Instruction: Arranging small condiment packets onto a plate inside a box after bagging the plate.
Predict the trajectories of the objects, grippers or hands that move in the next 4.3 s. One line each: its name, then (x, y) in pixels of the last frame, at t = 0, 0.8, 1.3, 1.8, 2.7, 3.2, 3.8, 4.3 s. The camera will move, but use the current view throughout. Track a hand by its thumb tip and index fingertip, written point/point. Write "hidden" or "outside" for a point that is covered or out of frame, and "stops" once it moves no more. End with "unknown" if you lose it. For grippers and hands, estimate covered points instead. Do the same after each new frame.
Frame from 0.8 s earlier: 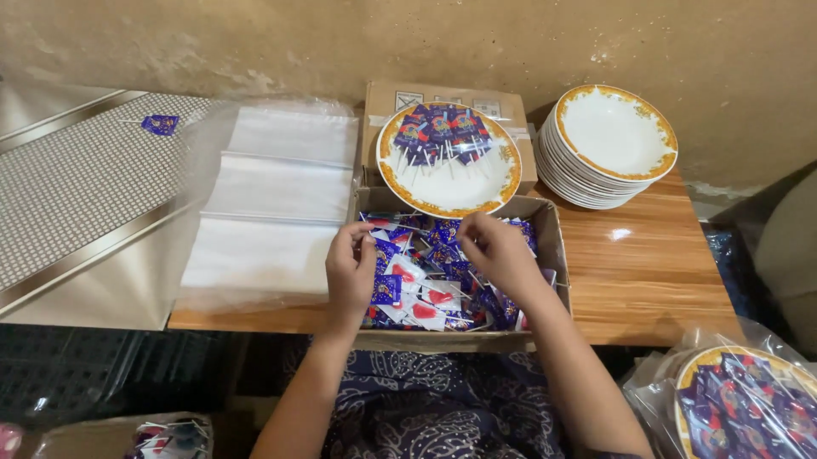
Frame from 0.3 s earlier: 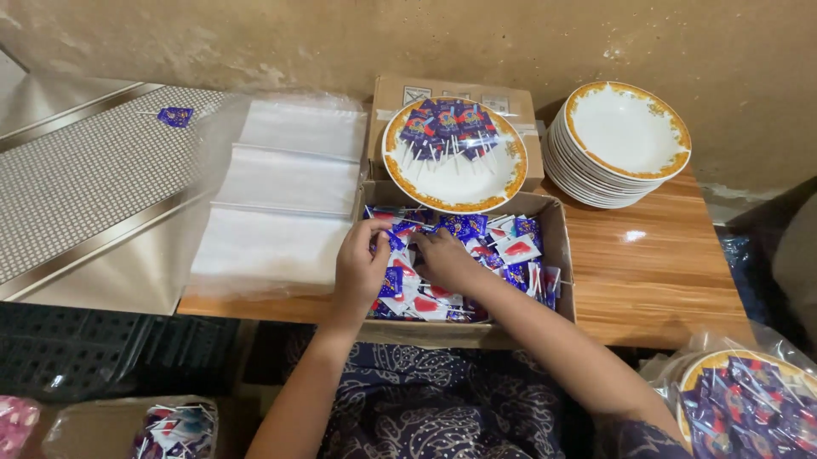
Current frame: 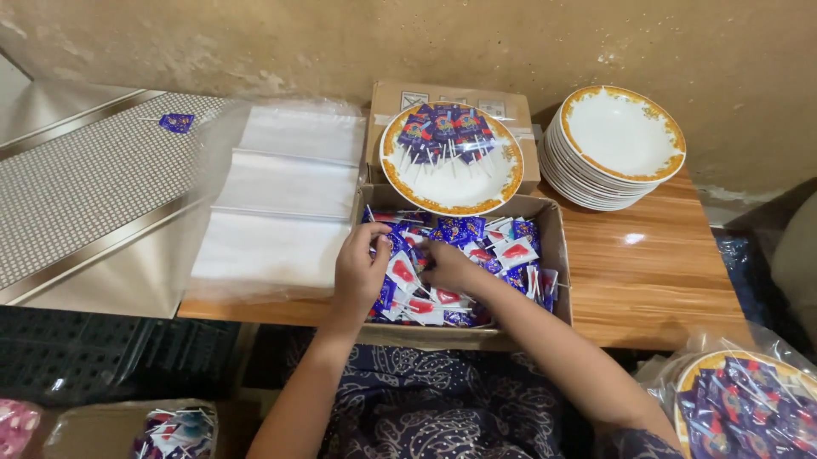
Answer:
purple wrapped lollipop: hidden (472, 240) (507, 240) (517, 266) (512, 225) (468, 181) (481, 142) (485, 128)
left hand: (380, 236)/(387, 231) (425, 299)/(438, 279) (418, 280)/(416, 241) (415, 287)/(421, 286) (420, 277)/(424, 280) (422, 274)/(426, 277) (421, 272)/(425, 273) (414, 261)/(419, 257)
right hand: (419, 281)/(417, 250) (464, 256)/(465, 246) (493, 257)/(494, 248) (531, 283)/(531, 259) (533, 243)/(533, 235) (495, 192)/(493, 190) (501, 161)/(506, 155) (446, 268)/(438, 245)

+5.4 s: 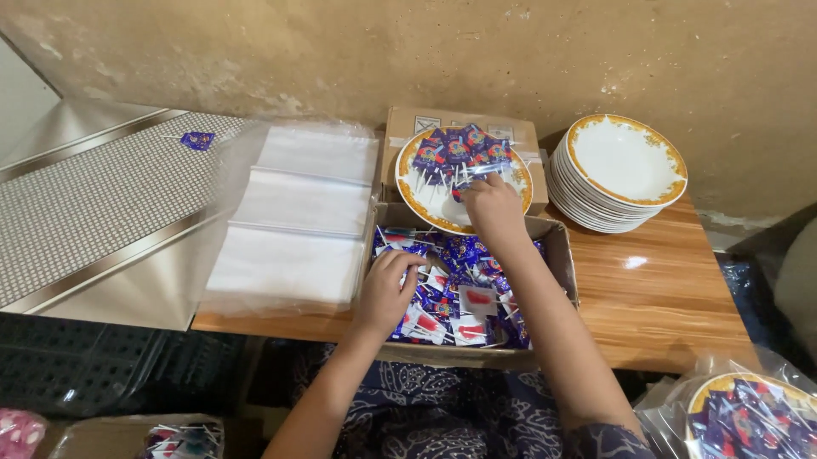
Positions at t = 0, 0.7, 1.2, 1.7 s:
left hand: (414, 266)/(426, 264) (422, 274)/(431, 269) (426, 278)/(434, 272) (441, 319)/(448, 308)
right hand: (466, 199)/(469, 202) (485, 276)/(479, 273) (454, 294)/(448, 284) (511, 274)/(484, 254)

